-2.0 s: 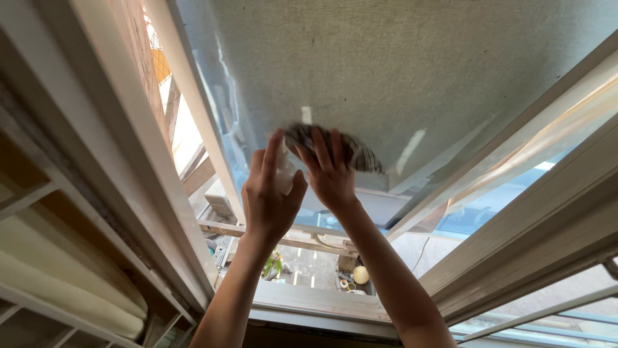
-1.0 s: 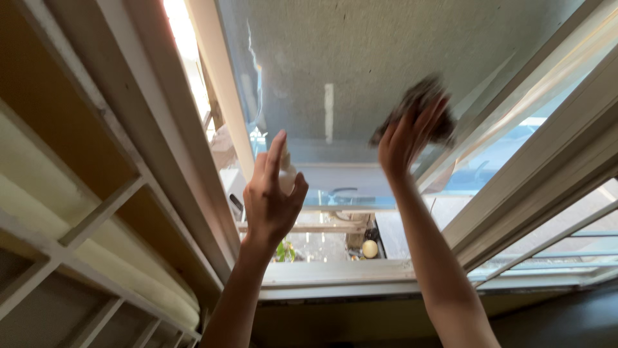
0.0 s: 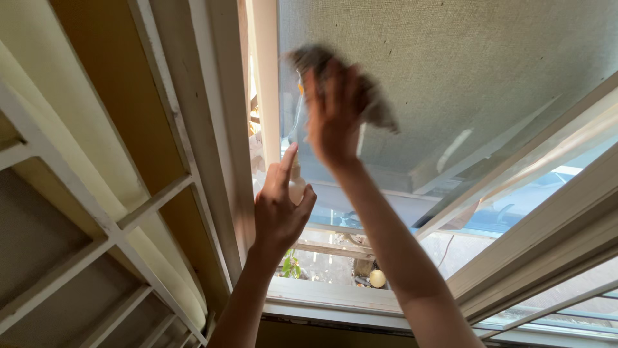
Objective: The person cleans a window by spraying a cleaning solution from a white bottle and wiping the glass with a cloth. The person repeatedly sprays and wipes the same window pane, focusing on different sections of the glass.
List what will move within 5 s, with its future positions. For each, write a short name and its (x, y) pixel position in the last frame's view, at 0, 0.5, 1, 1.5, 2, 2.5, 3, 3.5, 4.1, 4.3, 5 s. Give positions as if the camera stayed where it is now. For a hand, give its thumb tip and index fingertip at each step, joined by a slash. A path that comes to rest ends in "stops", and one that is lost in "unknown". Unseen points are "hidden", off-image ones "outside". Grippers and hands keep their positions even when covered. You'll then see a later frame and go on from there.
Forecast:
white spray bottle: (296, 190) (307, 193) (337, 190) (385, 179) (390, 177) (367, 184) (317, 184) (302, 184) (328, 195) (356, 198) (393, 208)
gray striped cloth: (342, 85) (449, 112) (414, 140) (433, 72) (585, 86) (437, 131) (356, 67) (422, 40) (457, 159) (456, 121) (493, 138)
left hand: (309, 188)/(293, 143) (319, 193)/(305, 145) (349, 187)/(338, 138) (396, 175)/(390, 127) (398, 174)/(392, 128) (375, 178)/(366, 131) (326, 179)/(306, 131) (313, 179)/(292, 132) (339, 190)/(323, 144) (365, 194)/(354, 150) (403, 203)/(394, 162)
right hand: (315, 97)/(312, 73) (425, 111)/(444, 86) (384, 147)/(389, 126) (401, 86)/(408, 56) (509, 62)/(553, 36) (408, 134)/(411, 115) (329, 85)/(328, 54) (375, 53)/(389, 19) (431, 160)/(444, 141) (423, 122)/(455, 105) (454, 146)/(472, 126)

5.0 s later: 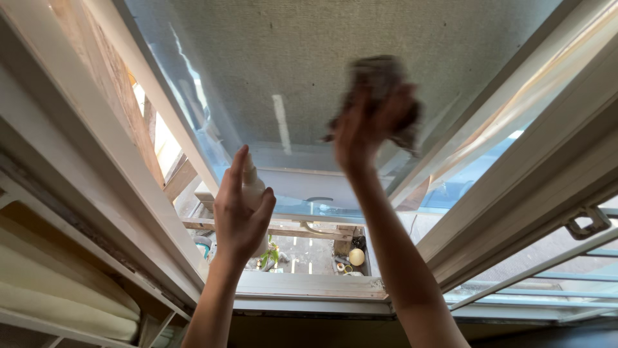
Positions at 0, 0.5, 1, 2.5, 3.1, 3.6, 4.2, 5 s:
white spray bottle: (253, 198) (247, 200) (235, 214) (327, 222) (384, 222) (347, 225) (343, 233) (358, 236)
gray striped cloth: (379, 102) (389, 148) (338, 174) (312, 163) (278, 177) (261, 175) (246, 169) (272, 176)
left hand: (270, 189)/(243, 145) (263, 192)/(239, 152) (249, 206)/(216, 170) (316, 158)/(299, 150) (286, 172)/(263, 172) (285, 171)/(266, 162) (272, 164)/(257, 156) (297, 183)/(296, 175)
right hand: (342, 115)/(354, 91) (366, 150)/(374, 139) (319, 181)/(322, 173) (325, 226)/(338, 192) (395, 202)/(385, 188) (354, 206)/(344, 197) (346, 214)/(360, 191) (370, 207)/(373, 190)

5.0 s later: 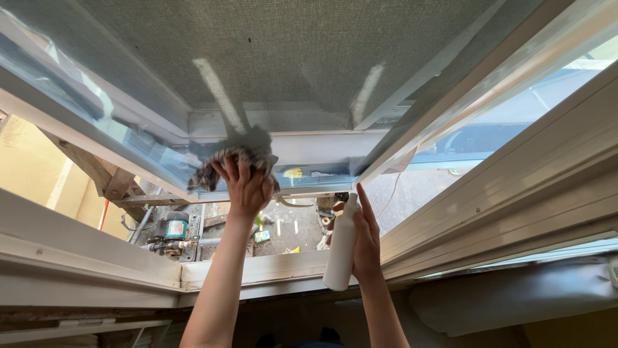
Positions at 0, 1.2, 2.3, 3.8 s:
white spray bottle: (342, 246) (356, 256) (371, 255) (317, 252)
gray striped cloth: (233, 168) (212, 130) (315, 159) (244, 150)
left hand: (265, 174)/(263, 163) (238, 127)/(230, 119) (331, 163)/(350, 153) (285, 148)/(276, 130)
right hand: (355, 211)/(359, 184) (373, 232)/(387, 209) (390, 230)/(409, 207) (330, 226)/(348, 198)

